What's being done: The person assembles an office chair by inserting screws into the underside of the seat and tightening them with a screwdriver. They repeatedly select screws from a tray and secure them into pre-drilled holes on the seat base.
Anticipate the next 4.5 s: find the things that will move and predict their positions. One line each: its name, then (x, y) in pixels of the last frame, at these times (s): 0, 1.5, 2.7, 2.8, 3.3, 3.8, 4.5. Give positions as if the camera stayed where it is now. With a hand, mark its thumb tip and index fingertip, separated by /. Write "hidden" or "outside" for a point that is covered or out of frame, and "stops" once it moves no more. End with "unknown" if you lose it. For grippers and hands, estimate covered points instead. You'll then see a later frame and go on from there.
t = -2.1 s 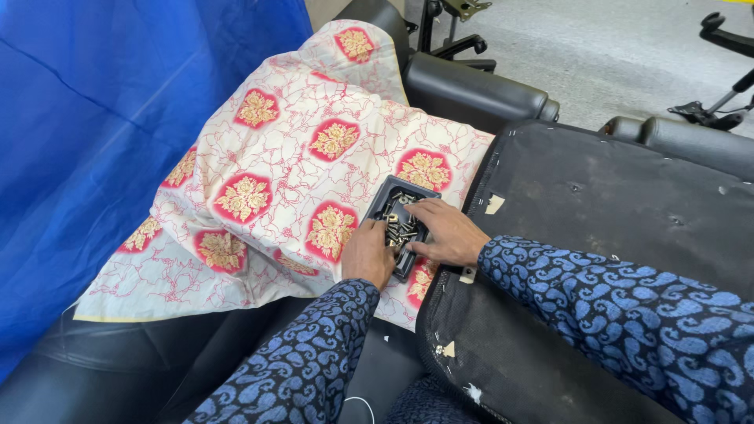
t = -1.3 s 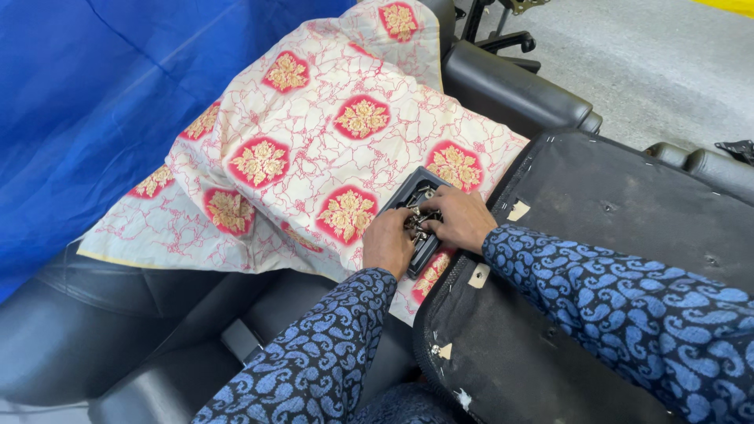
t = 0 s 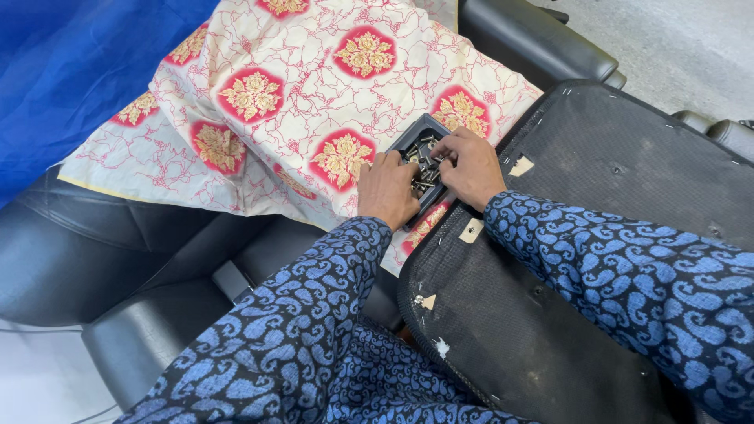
small metal screw: (434, 155) (545, 166) (523, 155) (523, 155) (522, 154) (522, 157) (531, 159)
left hand: (416, 197)/(416, 174) (527, 215)/(526, 172) (518, 226)/(517, 157) (518, 226)/(516, 158) (518, 226)/(515, 157) (518, 227)/(514, 157) (443, 190)/(428, 163)
right hand: (447, 162)/(436, 156) (556, 159)/(556, 148) (527, 153)/(536, 144) (527, 151)/(535, 146) (525, 152)/(535, 146) (530, 147)/(541, 146) (447, 171)/(436, 159)

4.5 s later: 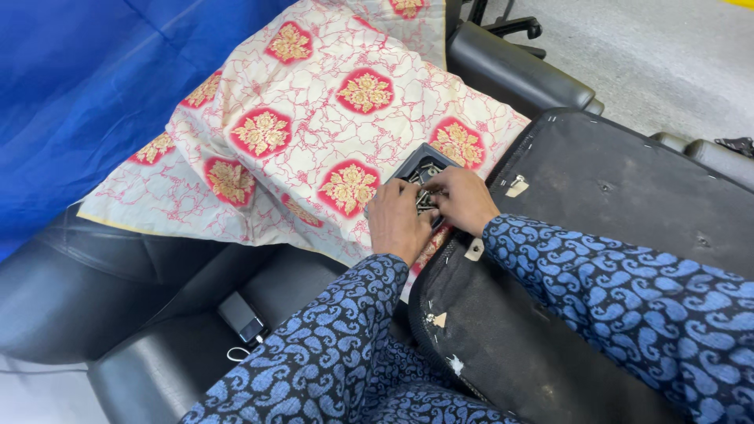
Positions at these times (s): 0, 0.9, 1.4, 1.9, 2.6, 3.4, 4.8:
small metal screw: hidden (423, 179) (460, 193) (489, 247) stops
left hand: (435, 214)/(419, 189) (419, 231)/(402, 211) (459, 236)/(456, 212) (483, 264)/(484, 233) (480, 263)/(482, 233) (481, 262)/(482, 235) (404, 296)/(385, 269)
right hand: (438, 196)/(427, 184) (426, 197)/(426, 197) (466, 196)/(469, 188) (500, 247)/(503, 235) (479, 251)/(488, 243) (479, 256)/(496, 233) (425, 212)/(417, 208)

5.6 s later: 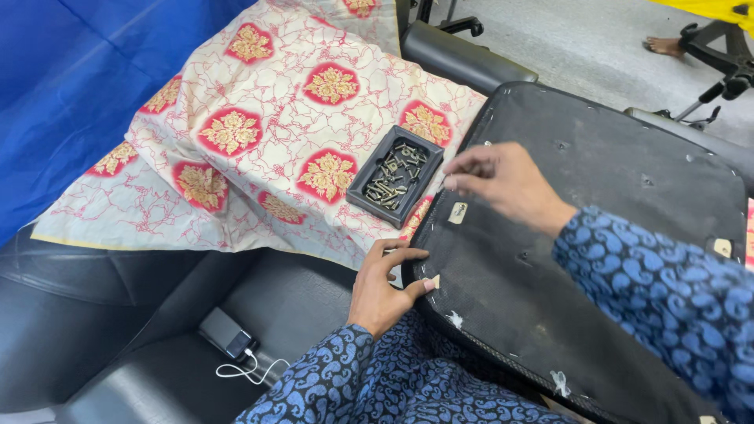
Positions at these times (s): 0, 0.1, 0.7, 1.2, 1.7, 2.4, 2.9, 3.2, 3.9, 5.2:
small metal screw: (441, 186) (447, 229) (449, 279) (540, 265) (712, 252) (739, 227) (739, 224) (743, 224) (736, 223) hidden
left hand: (432, 286)/(424, 253) (433, 289)/(427, 256) (433, 288)/(431, 268) (455, 273)/(457, 256) (618, 257)/(617, 240) (698, 303)/(714, 249) (689, 304)/(719, 251) (689, 305)/(719, 252) (689, 303)/(719, 251) (427, 145)/(412, 122)
right hand: (454, 184)/(448, 175) (459, 223)/(452, 214) (460, 277)/(455, 266) (554, 269)/(550, 256) (728, 256)/(735, 250) (742, 227)/(753, 220) (734, 221)/(750, 221) (733, 224)/(749, 218) (732, 221)/(743, 221) (481, 136)/(480, 126)

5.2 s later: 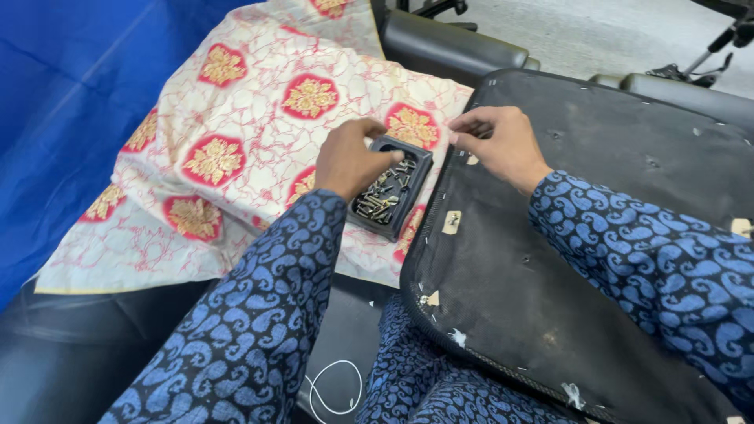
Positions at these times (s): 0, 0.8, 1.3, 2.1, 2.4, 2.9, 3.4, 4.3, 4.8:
small metal screw: hidden (368, 190) (383, 161) outside outside outside outside outside outside
left hand: (398, 156)/(380, 131) (364, 223)/(336, 183) (363, 222)/(337, 182) (669, 272)/(692, 216) (658, 348)/(725, 286) (655, 348)/(715, 290) stops
right hand: (457, 138)/(455, 126) (377, 192)/(370, 187) (389, 159)/(392, 158) outside outside (750, 292)/outside (753, 291)/outside stops

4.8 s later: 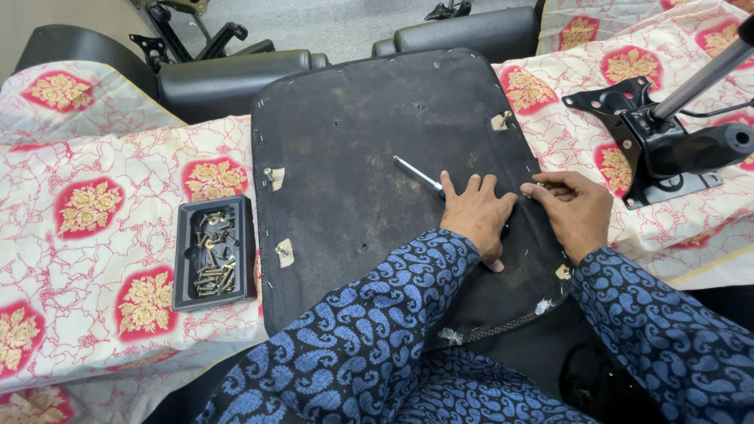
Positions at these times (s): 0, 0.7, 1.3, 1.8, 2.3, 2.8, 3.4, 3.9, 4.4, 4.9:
left hand: (497, 270)/(510, 201) (498, 271)/(511, 204) (502, 271)/(513, 208) (502, 271)/(513, 209) (474, 228)/(456, 172) (331, 242)/(296, 216) (210, 302)/(169, 293) (211, 303)/(167, 293) (212, 303)/(169, 294) (198, 289)/(155, 282)
right hand: (527, 189)/(537, 177) (530, 189)/(539, 176) (536, 192)/(547, 184) (536, 183)/(556, 168) (528, 132)/(531, 133) (294, 180)/(299, 180) (209, 276)/(199, 269) (209, 278)/(212, 273) (206, 280)/(211, 274) (192, 268)/(203, 264)

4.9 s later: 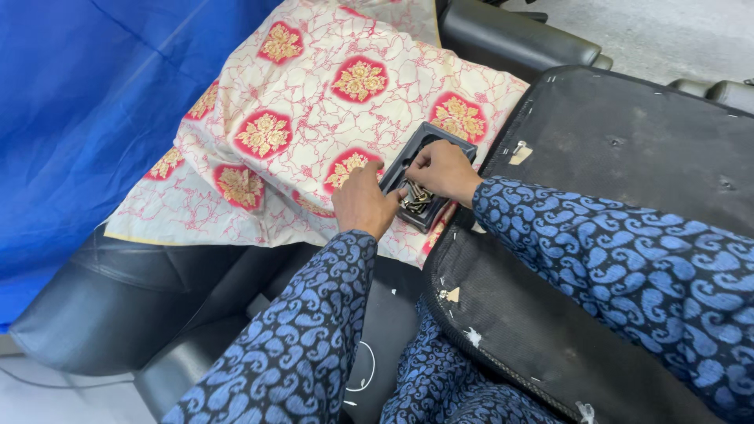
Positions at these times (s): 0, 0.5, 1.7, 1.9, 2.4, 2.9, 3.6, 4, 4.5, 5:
black-handled screwdriver: outside outside outside outside outside outside outside outside (728, 283) outside
small metal screw: (404, 179) (601, 183) outside outside outside outside outside outside stops
left hand: (406, 193)/(380, 166) (584, 184)/(582, 176) outside outside outside outside outside outside outside/(740, 405) outside/(750, 402)
right hand: (407, 173)/(414, 175) (598, 173)/(582, 180) outside outside outside outside outside outside (702, 310)/(730, 292) outside

